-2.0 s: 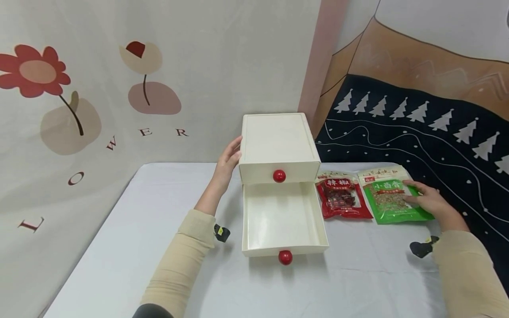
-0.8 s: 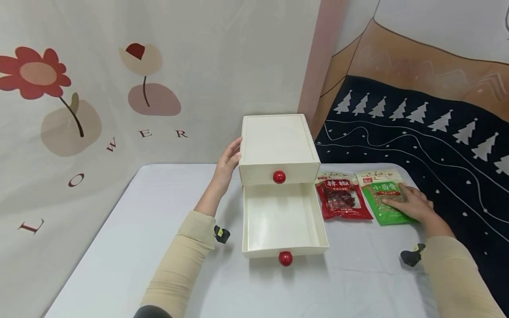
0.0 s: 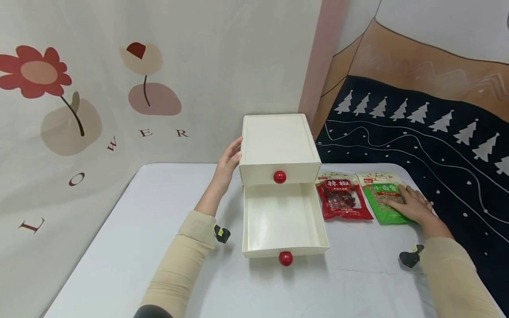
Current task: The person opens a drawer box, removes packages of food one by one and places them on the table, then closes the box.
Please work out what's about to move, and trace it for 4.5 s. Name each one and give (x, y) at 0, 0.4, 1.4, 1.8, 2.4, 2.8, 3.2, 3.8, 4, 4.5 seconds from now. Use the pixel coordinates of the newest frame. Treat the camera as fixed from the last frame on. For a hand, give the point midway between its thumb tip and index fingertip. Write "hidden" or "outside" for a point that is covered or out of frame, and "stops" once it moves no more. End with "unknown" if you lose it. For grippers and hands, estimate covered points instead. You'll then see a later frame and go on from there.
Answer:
right hand: (388, 191) (389, 189) (386, 185) (382, 186) (377, 188) (366, 194) (356, 202) (339, 217) (334, 224) (321, 237)

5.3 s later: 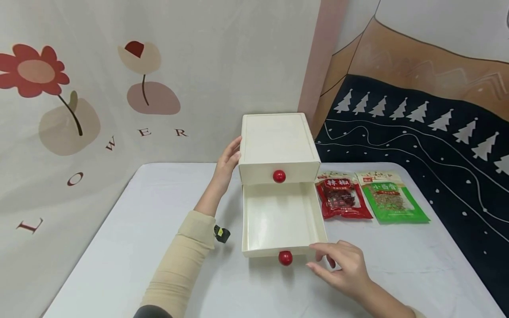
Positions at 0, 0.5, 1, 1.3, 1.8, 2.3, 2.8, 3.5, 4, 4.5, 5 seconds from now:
cream drawer with red knob: (284, 221) (284, 221) (284, 221) (284, 221) (284, 221) (284, 222) (284, 221) (282, 218) (282, 213) (280, 208) (279, 203)
right hand: (303, 258) (295, 267) (289, 269) (286, 268) (283, 266) (281, 264) (280, 263) (280, 255) (278, 244) (277, 232) (275, 221)

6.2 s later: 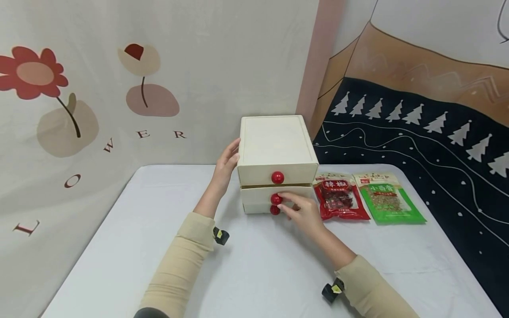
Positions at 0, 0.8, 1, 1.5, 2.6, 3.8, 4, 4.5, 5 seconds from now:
right hand: (271, 202) (271, 198) (271, 198) (275, 200) (274, 214) (268, 212) stops

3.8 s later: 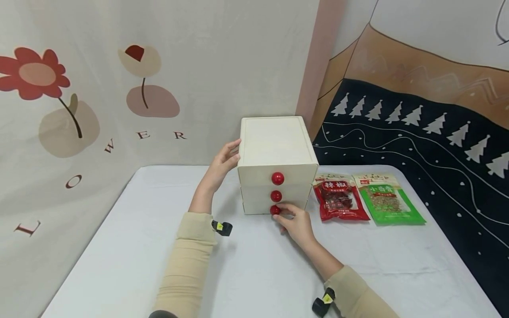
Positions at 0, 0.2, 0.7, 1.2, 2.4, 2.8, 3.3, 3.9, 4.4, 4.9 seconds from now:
cream drawer with red knob: (275, 208) (275, 208) (275, 207) (275, 208) (275, 208) (275, 210) (275, 212) (276, 214) (276, 217) (277, 219)
right hand: (268, 212) (268, 212) (268, 212) (268, 212) (267, 213) (267, 216) (267, 220) (269, 226) (269, 232) (270, 237)

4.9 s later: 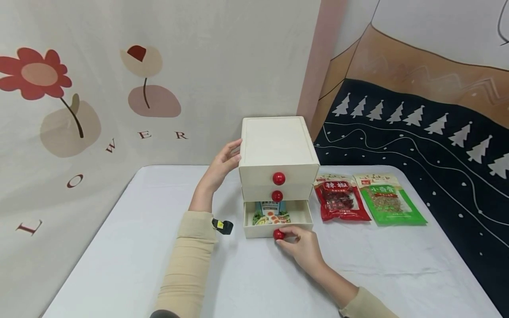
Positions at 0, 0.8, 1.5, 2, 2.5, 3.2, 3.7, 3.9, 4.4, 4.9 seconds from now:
cream drawer with red knob: (278, 219) (278, 223) (279, 226) (280, 228) (280, 230) (281, 232) stops
right hand: (271, 237) (272, 246) (273, 251) (274, 257) (275, 262) (275, 266) (277, 269) stops

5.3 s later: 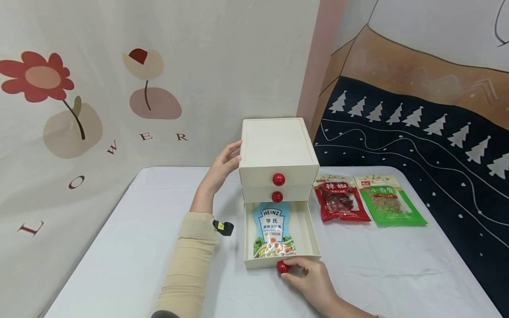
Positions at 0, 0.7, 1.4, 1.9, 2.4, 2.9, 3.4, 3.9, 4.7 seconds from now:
right hand: (275, 272) (277, 269) (285, 248) (285, 234) (282, 224) (280, 218) (279, 217) (275, 219) (267, 226)

